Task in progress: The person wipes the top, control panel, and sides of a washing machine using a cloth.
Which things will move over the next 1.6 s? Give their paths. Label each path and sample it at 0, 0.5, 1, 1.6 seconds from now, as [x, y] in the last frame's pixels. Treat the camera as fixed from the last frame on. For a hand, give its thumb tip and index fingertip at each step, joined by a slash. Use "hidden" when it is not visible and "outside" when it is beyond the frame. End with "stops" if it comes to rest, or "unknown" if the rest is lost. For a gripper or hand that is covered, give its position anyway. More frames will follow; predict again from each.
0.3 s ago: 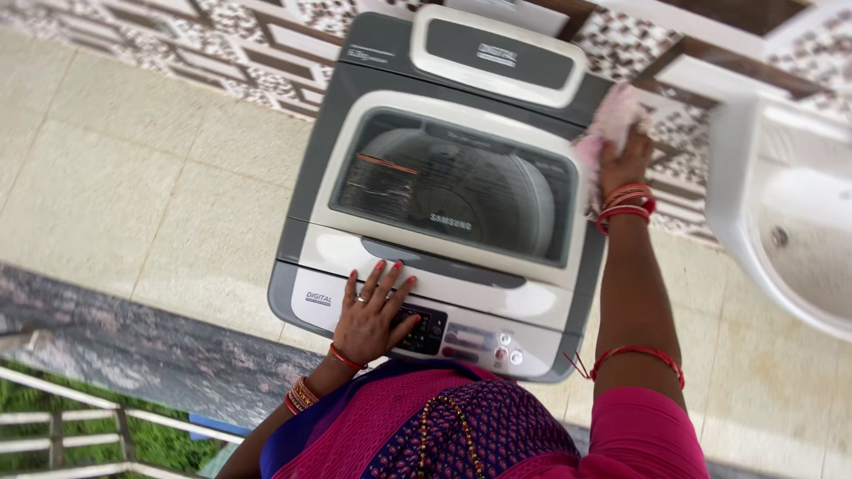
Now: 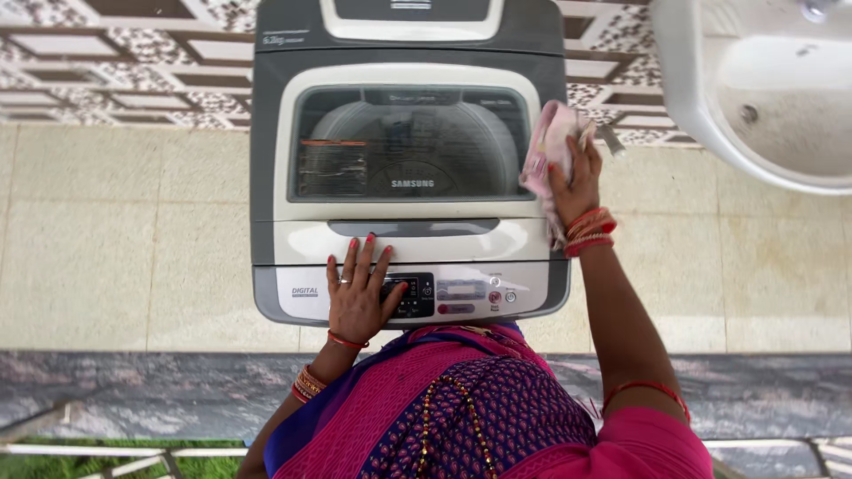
pink cloth: [552, 153] [515, 265] [696, 328] [721, 359]
left hand: [405, 286]/[389, 250] [480, 297]/[473, 259] [654, 328]/[673, 309] [727, 327]/[722, 321]
right hand: [553, 166]/[571, 137] [506, 295]/[500, 272] [707, 336]/[718, 316] [729, 370]/[718, 349]

